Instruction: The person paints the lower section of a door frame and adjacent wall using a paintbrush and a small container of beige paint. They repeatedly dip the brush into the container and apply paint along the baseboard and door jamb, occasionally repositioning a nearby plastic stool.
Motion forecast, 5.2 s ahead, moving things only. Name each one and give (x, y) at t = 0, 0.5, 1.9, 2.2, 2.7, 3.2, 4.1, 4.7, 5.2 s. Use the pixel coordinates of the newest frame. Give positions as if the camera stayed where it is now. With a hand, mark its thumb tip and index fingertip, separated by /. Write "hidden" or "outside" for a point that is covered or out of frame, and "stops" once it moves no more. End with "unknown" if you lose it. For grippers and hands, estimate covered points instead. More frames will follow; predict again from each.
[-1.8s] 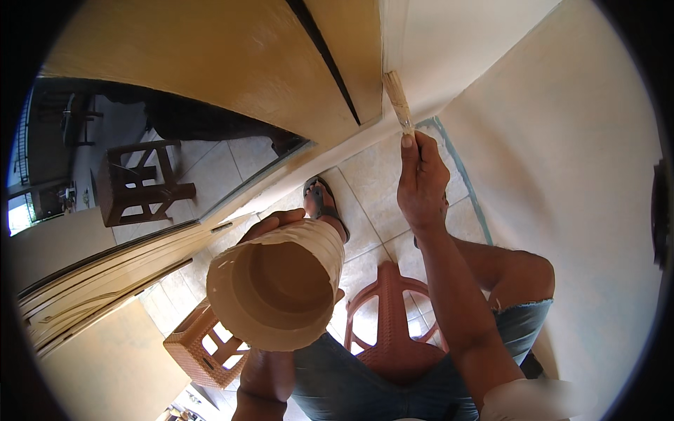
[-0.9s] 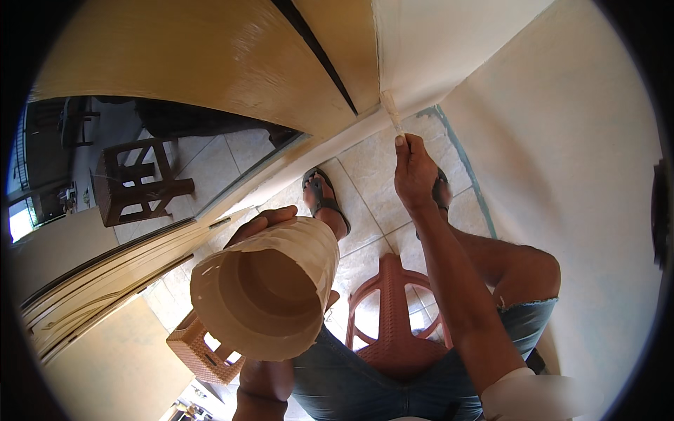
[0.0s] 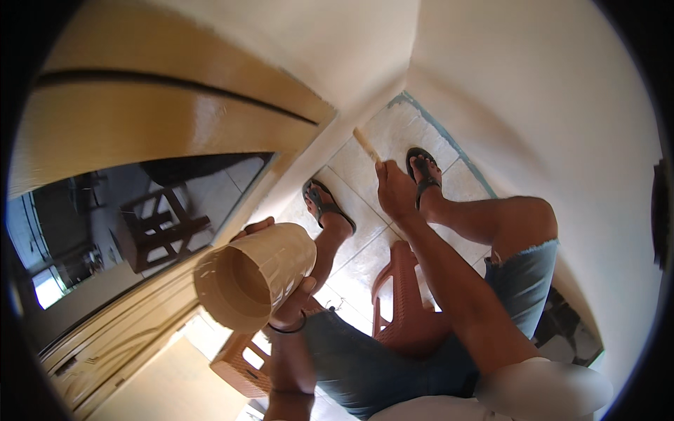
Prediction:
paintbrush with orange-tipped handle: (373, 154) (387, 163) (297, 23) (316, 43) (350, 87) (384, 128) (368, 100) (395, 66) (452, 235)
beige plastic paint container: (255, 276) (325, 370) (297, 355) (299, 357) (299, 357) (300, 357) (297, 375) (304, 362) (349, 378)
left hand: (317, 280)/(235, 234) (379, 369)/(322, 341) (333, 360)/(290, 345) (334, 359)/(287, 346) (335, 358)/(288, 346) (332, 352)/(293, 344) (322, 367)/(292, 347) (341, 364)/(300, 350) (381, 386)/(336, 368)
right hand: (377, 165)/(383, 171) (392, 171)/(396, 177) (302, 37)/(322, 53) (319, 57)/(339, 69) (348, 93)/(364, 101) (382, 138)/(395, 140) (368, 108)/(381, 106) (394, 90)/(411, 97) (446, 260)/(448, 259)

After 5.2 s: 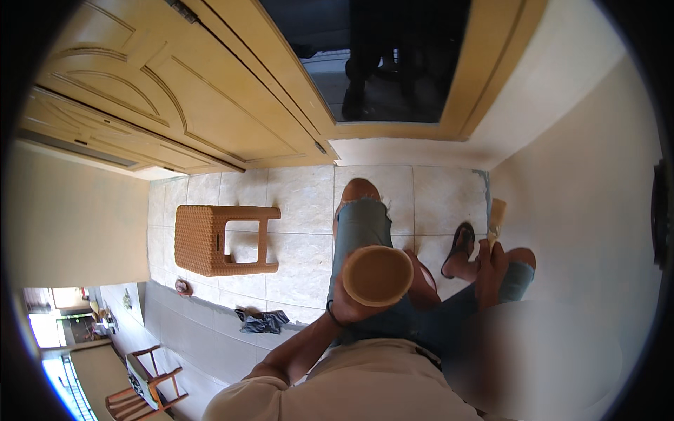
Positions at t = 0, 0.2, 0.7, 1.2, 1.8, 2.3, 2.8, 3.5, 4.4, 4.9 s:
paintbrush with orange-tipped handle: (494, 232) (468, 222) (424, 182) (387, 195) (326, 216) (414, 295) (434, 299) (510, 328) (466, 181) (471, 221)
beige plastic paint container: (377, 277) (399, 249) (392, 173) (151, 117) (115, 58) (331, 2) (345, 129) (406, 205) (425, 221) (443, 231)
pink round plastic stool: (421, 284) (421, 284) (421, 284) (421, 284) (421, 284) (421, 284) (422, 337) (439, 316) (433, 291) (433, 291)
left hand: (392, 303)/(380, 258) (408, 282)/(395, 221) (415, 216)/(382, 146) (178, 177)/(181, 100) (129, 150)/(178, 54) (322, 155)/(366, 20) (333, 189)/(358, 119) (408, 227)/(416, 196) (424, 234)/(429, 211) (437, 245)/(445, 218)
right hand: (483, 243)/(479, 249) (463, 232)/(464, 232) (427, 192)/(436, 194) (341, 205)/(354, 205) (313, 232)/(326, 234) (399, 302)/(396, 305) (425, 304)/(429, 308) (500, 327)/(506, 332) (464, 188)/(466, 177) (490, 222)/(500, 215)

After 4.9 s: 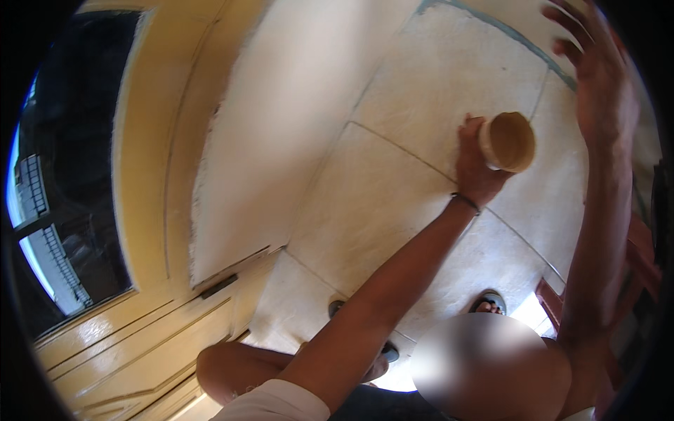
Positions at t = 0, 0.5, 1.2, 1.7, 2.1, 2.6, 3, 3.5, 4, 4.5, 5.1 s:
paintbrush with orange-tipped handle: (549, 68) (584, 122) (570, 156) (542, 140) (565, 146) (565, 152) (581, 162) hidden (301, 188) (274, 218) (255, 219)
left hand: (517, 168)/(481, 119) (320, 195)/(235, 143) (96, 201)/(85, 179) (104, 201)/(86, 185) (105, 201)/(88, 183) unknown

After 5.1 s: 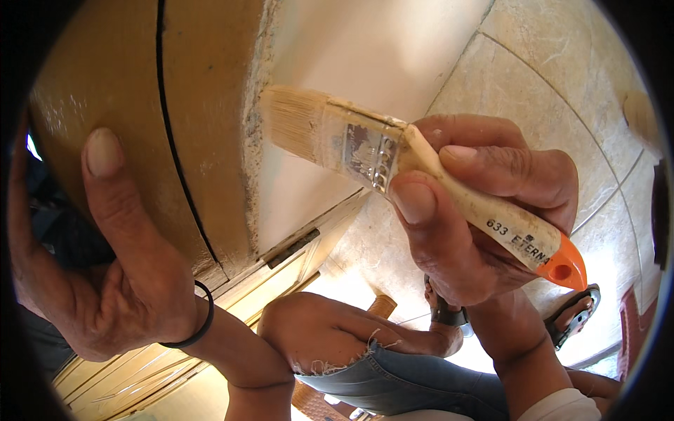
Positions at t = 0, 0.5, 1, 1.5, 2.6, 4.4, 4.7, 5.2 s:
paintbrush with orange-tipped handle: (416, 168) (424, 153) (456, 106) (520, 58) (492, 51) (366, 241) (424, 175) (429, 202)
right hand: (388, 207)/(438, 155) (386, 184)/(446, 127) (449, 127)/(527, 81) (527, 92)/(565, 45) (490, 71)/(553, 41) (370, 250)/(370, 243) (383, 185)/(396, 148) (385, 207)/(404, 187)

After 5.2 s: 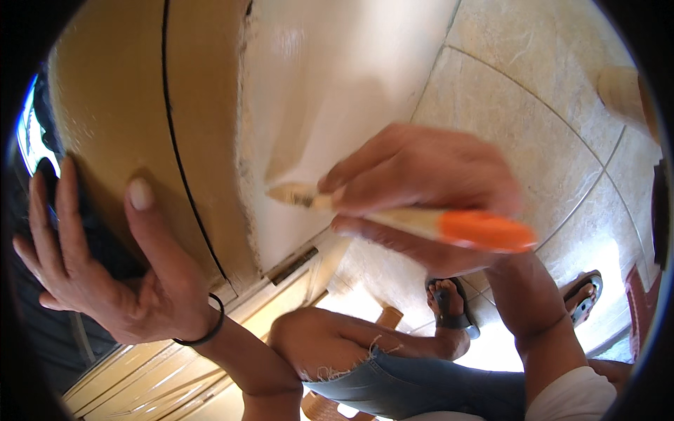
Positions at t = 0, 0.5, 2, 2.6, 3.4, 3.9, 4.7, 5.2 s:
paintbrush with orange-tipped handle: (379, 213) outside hidden hidden hidden hidden hidden hidden
left hand: (124, 175)/(77, 156) (136, 179)/(84, 158) (139, 188)/(93, 161) (126, 183)/(85, 157) (130, 194)/(95, 173) (139, 187)/(104, 165) (140, 170)/(94, 144) (147, 168)/(101, 144)
right hand: (347, 220)/(355, 204) outside unknown

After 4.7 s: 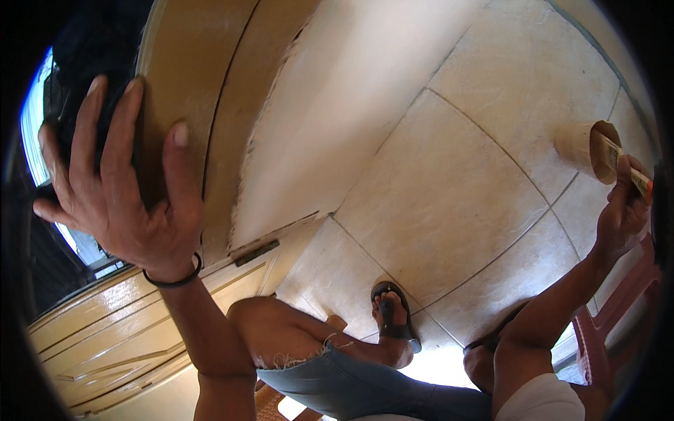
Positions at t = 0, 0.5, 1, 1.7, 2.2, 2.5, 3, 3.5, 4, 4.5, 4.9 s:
paintbrush with orange-tipped handle: (626, 165) (618, 154) (610, 144) (631, 174) (630, 170) (631, 175) (635, 186) (626, 189) (367, 276) (284, 291) (282, 283)
left hand: (170, 123)/(145, 86) (174, 124)/(150, 88) (261, 313)/(241, 296) (363, 395)/(385, 381) (366, 400)/(390, 382) (370, 400)/(399, 379) (368, 400)/(396, 384) (366, 400)/(394, 382) (359, 419)/(372, 403) (332, 384)/(337, 369) (315, 370)/(326, 356)

